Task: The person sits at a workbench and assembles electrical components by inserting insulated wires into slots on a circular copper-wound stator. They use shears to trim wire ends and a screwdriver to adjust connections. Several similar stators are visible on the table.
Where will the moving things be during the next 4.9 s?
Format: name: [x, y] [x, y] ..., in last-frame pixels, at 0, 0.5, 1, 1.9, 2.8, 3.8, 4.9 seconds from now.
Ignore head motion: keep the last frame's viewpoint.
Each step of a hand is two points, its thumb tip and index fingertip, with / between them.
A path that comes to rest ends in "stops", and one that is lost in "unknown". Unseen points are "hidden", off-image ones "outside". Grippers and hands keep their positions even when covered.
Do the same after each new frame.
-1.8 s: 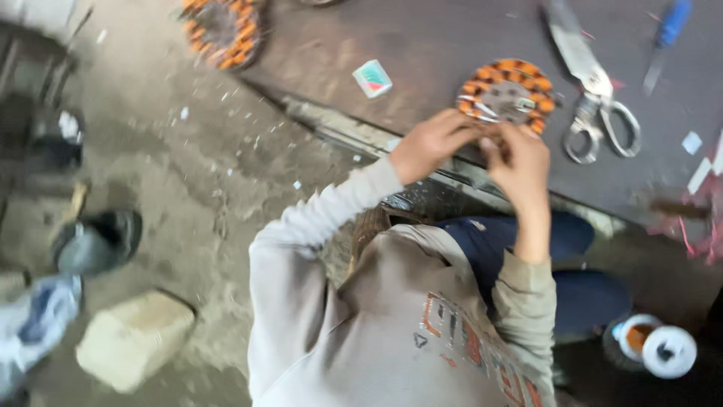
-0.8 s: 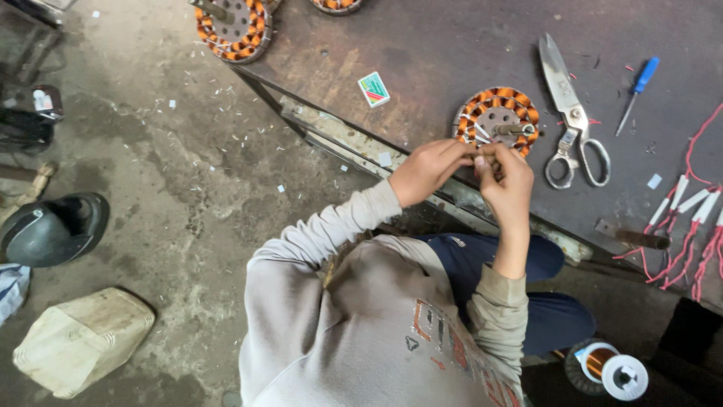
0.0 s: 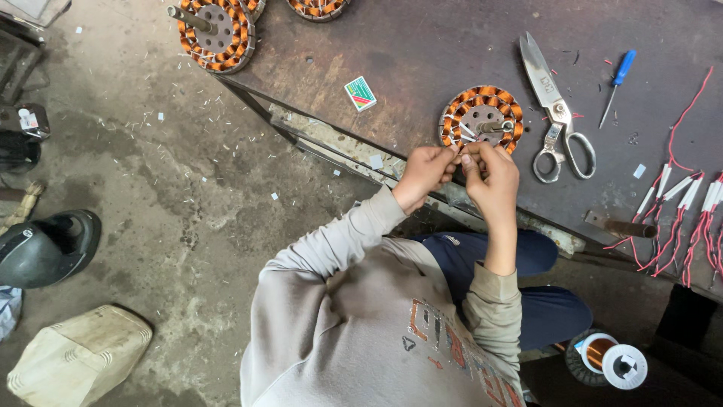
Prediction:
copper-wound stator with shaft: [482, 122] [482, 122] [482, 122] [474, 133] [479, 140] [503, 131] [495, 131]
left hand: [459, 147]/[459, 162] [453, 154]/[445, 151] [460, 154]/[454, 155] [451, 145]/[444, 134] [469, 148]/[468, 139] [483, 135]/[489, 130] [512, 162]/[508, 142]
right hand: [465, 158]/[467, 151] [461, 160]/[461, 152] [464, 155]/[464, 150] [476, 119]/[491, 103] [524, 122]/[521, 122] [556, 128]/[550, 123] [609, 151]/[622, 138]

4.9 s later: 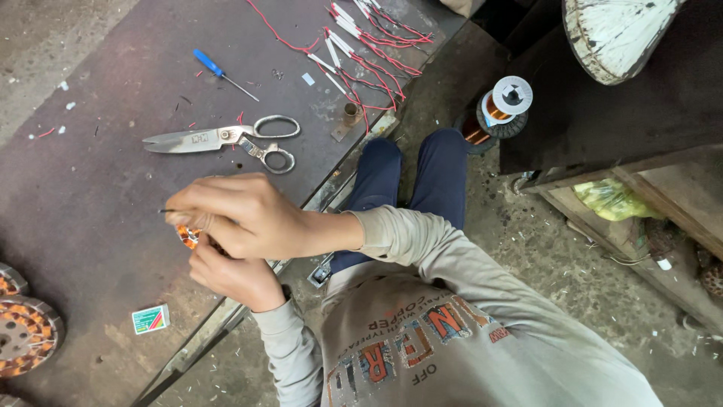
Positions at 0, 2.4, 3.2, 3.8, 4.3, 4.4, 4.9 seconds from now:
copper-wound stator with shaft: [199, 234] [219, 222] [210, 226] stops
short black wire: [169, 210] hidden [187, 231] stops
left hand: [233, 225]/[211, 229] [215, 228]/[202, 226] [202, 241]/[190, 240] [198, 246]/[190, 237] [206, 236]/[187, 231] [206, 235]/[189, 231] [194, 244]/[190, 232]
right hand: [193, 216]/[177, 211] [145, 255]/[137, 252] [179, 237]/[189, 225] [181, 234]/[198, 224] [177, 243]/[190, 232] [177, 241]/[190, 230] [179, 236]/[187, 231]

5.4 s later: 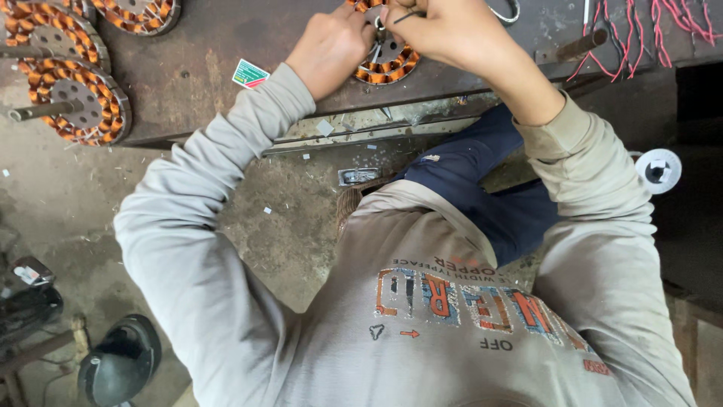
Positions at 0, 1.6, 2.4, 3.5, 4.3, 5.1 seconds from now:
copper-wound stator with shaft: [380, 43] [391, 26] [384, 19] [391, 25] [389, 32] [397, 46]
short black wire: [407, 16] hidden hidden hidden hidden [459, 29]
left hand: [361, 42]/[358, 37] [380, 45]/[372, 39] [373, 34]/[369, 29] [392, 26]/[406, 12] [417, 28]/[434, 13] [427, 38]/[428, 23]

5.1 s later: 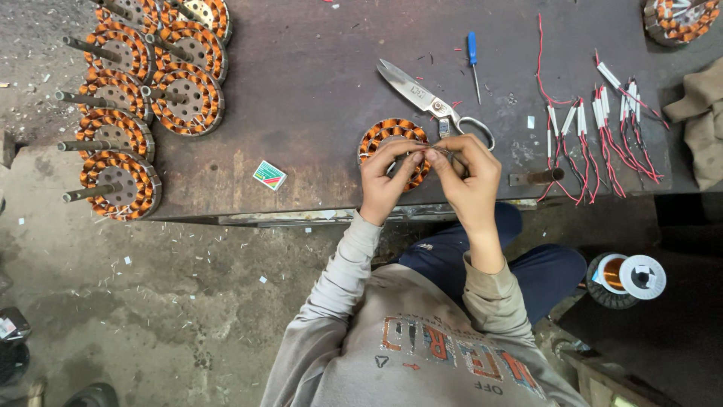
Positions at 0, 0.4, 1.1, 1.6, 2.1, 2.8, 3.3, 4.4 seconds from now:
short black wire: [441, 151] [442, 156] [453, 159] [461, 160] [445, 163] [475, 156] hidden hidden
left hand: [419, 156]/[419, 146] [417, 158]/[417, 151] [415, 157]/[418, 153] [432, 157]/[431, 153] [430, 153]/[430, 144] [401, 149]/[401, 133] [366, 154]/[349, 135] [391, 171]/[386, 164]
right hand: [429, 152]/[438, 149] [429, 156]/[436, 154] [426, 166]/[433, 164] [457, 168]/[459, 164] [438, 166]/[443, 154] [472, 155]/[475, 152] [459, 129]/[468, 113] [408, 175]/[412, 166]

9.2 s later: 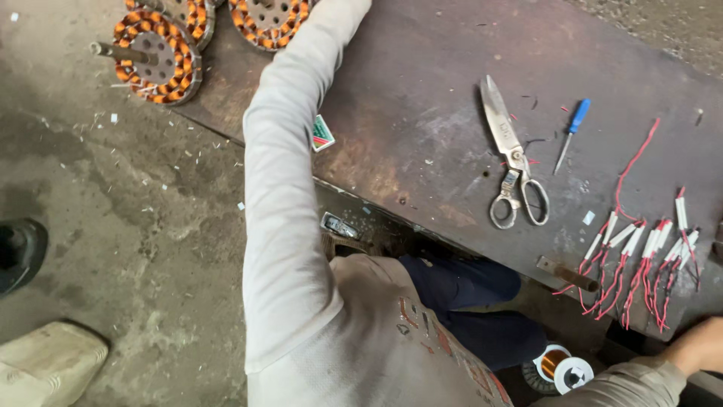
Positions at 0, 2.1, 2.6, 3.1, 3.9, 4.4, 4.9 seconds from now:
dark brown workbench: [463, 102] [463, 102] [450, 196] [494, 155] [538, 142] [515, 134] [405, 187]

